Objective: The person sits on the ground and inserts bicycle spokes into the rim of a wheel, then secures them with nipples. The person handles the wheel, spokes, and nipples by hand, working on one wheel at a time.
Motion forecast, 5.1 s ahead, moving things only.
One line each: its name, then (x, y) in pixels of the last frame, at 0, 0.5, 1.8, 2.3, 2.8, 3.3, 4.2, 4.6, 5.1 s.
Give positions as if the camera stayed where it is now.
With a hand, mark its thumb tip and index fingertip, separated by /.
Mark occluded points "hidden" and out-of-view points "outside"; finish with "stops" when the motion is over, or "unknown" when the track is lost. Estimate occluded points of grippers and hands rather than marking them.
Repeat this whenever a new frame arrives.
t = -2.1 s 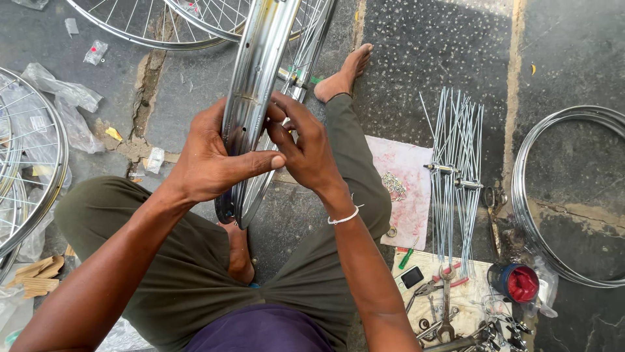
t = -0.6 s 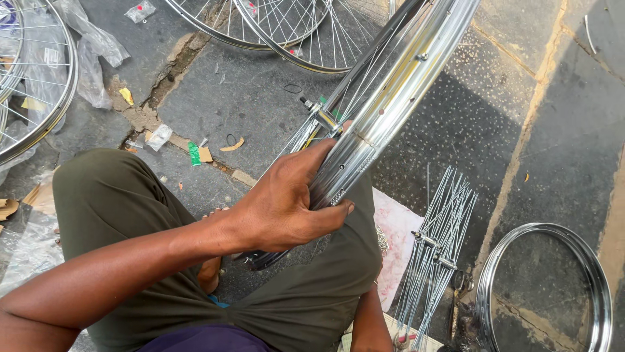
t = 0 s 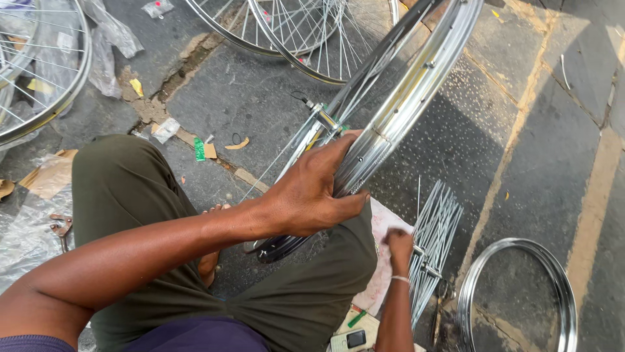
chrome bicycle wheel with hub and spokes: (363, 122) (359, 143) (353, 138) (345, 133) (346, 146) (352, 145) (354, 147) (318, 132) (378, 145)
small silver spoke nipple: hidden (368, 164) hidden (325, 139) (306, 118) (307, 110) (312, 115) hidden hidden
left hand: (367, 195)/(373, 131) (371, 199)/(387, 137) (355, 144)/(352, 126) (323, 130)/(336, 102) (321, 116)/(330, 88) (321, 112)/(330, 86) (323, 119)/(331, 89) (242, 210)/(244, 126) (336, 223)/(337, 194)
right hand: (394, 218)/(391, 216) (371, 161)/(369, 134) (362, 149)/(353, 128) (328, 152)/(328, 114) (321, 120)/(305, 101) (306, 130)/(314, 97) (314, 125)/(310, 95) (386, 181)/(393, 172) (341, 245)/(351, 242)

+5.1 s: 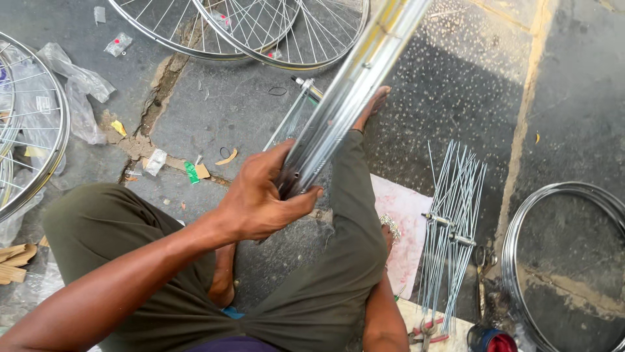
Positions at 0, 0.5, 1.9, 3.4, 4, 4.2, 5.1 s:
chrome bicycle wheel with hub and spokes: (337, 98) (345, 108) (308, 100) (303, 114) (301, 112) (303, 114) (293, 121)
small silver spoke nipple: hidden hidden hidden (229, 137) (223, 137) (224, 137) (220, 153)
left hand: (315, 193)/(310, 163) (345, 170)/(334, 158) (317, 140)/(320, 123) (218, 133)/(221, 103) (213, 128)/(214, 100) (217, 129)/(216, 101) (252, 86)/(251, 56)
right hand: (361, 219)/(372, 213) (389, 204)/(389, 204) (357, 115)/(356, 108) (238, 141)/(232, 120) (234, 147)/(230, 121) (237, 140)/(229, 117) (243, 140)/(224, 123)

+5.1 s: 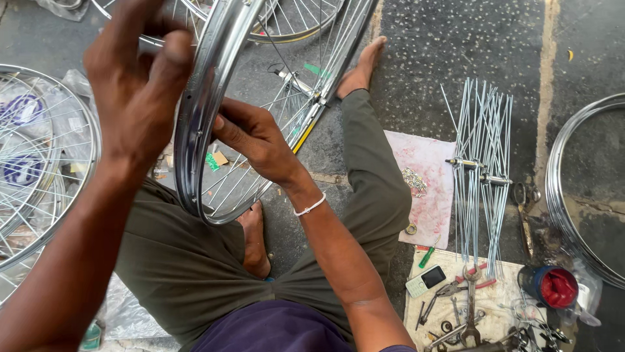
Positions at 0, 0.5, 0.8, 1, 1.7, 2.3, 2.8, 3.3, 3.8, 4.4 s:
chrome bicycle wheel with hub and spokes: (269, 88) (287, 76) (323, 35) (294, 25) (265, 50) (237, 74) (241, 71) (258, 75) (263, 64) (266, 66)
left hand: (196, 51)/(199, 21) (338, 66)/(313, 51) (344, 64)/(328, 39) (342, 48)/(333, 17) unknown
right hand: (217, 118)/(198, 104) (392, 199)/(390, 196) (406, 236)/(404, 232) (387, 222)/(384, 218) (335, 92)/(344, 89) (317, 195)/(296, 165) (345, 75)/(354, 70) (307, 158)/(306, 138) (300, 140)/(298, 114) (315, 99)/(318, 110)

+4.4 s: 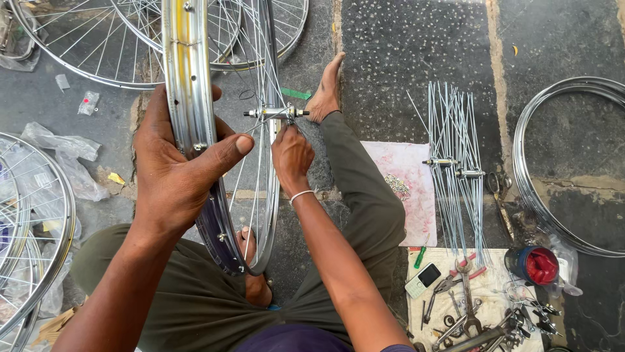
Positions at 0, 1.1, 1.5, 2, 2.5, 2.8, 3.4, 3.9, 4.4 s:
chrome bicycle wheel with hub and spokes: (229, 117) (242, 113) (242, 117) (226, 123) (215, 144) (221, 137) (262, 108) (252, 116) (235, 130)
left hand: (246, 140)/(213, 95) (261, 159)/(251, 115) (260, 159)/(244, 104) (241, 145)/(201, 88) (239, 152)/(216, 110) (235, 175)/(209, 131) (285, 206)/(274, 153) (277, 201)/(266, 147) (288, 182)/(259, 101)
right hand: (283, 129)/(287, 139) (257, 118)/(258, 108) (254, 118)/(258, 111) (258, 118)/(263, 112) (350, 141)/(356, 132) (394, 196)/(399, 190) (362, 178)/(367, 175) (377, 160)/(378, 160) (252, 137)/(217, 90)

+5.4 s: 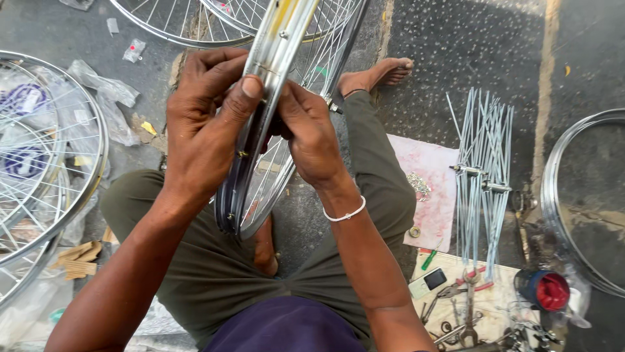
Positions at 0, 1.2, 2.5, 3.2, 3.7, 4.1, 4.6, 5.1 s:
chrome bicycle wheel with hub and spokes: (283, 103) (297, 96) (299, 100) (291, 109) (281, 104) (310, 83) (285, 92) (257, 90)
small silver spoke nipple: hidden hidden hidden hidden hidden hidden (296, 143) (278, 144)
left hand: (255, 86)/(261, 60) (228, 73)/(237, 57) (282, 197)/(246, 127) (311, 159)/(289, 117) (295, 175)/(274, 125) (307, 183)/(288, 133) (319, 183)/(307, 127) (320, 179)/(302, 129)
right hand: (282, 92)/(258, 73) (254, 78)/(228, 82) (302, 124)/(302, 108) (387, 140)/(397, 127) (404, 205)/(407, 207) (408, 174)/(411, 176) (309, 143)/(296, 114) (289, 147)/(259, 115)

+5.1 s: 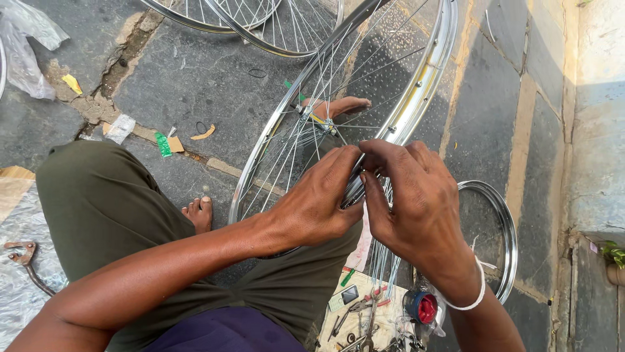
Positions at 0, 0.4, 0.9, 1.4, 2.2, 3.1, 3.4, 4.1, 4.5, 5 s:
chrome bicycle wheel with hub and spokes: (347, 117) (371, 116) (367, 135) (362, 135) (358, 135) (361, 137) (359, 136) (373, 135) (360, 126) (360, 130)
small silver spoke nipple: (354, 168) (336, 164) (314, 159) (307, 147) (302, 142) (310, 148) (307, 150) hidden hidden hidden
left hand: (362, 203)/(365, 159) (351, 158)/(350, 144) (313, 158)/(308, 128) (304, 146)/(297, 119) (303, 143)/(294, 118) (304, 146)/(295, 120) (289, 184)/(268, 155) (362, 190)/(359, 139) (346, 192)/(340, 145) (346, 195)/(342, 150)
right hand: (366, 174)/(365, 145) (384, 156)/(380, 145) (317, 165)/(314, 135) (313, 155)/(314, 127) (311, 151)/(302, 133) (323, 159)/(322, 141) (308, 165)/(320, 140) (326, 149)/(335, 137) (307, 135)/(304, 142) (309, 130)/(306, 138)

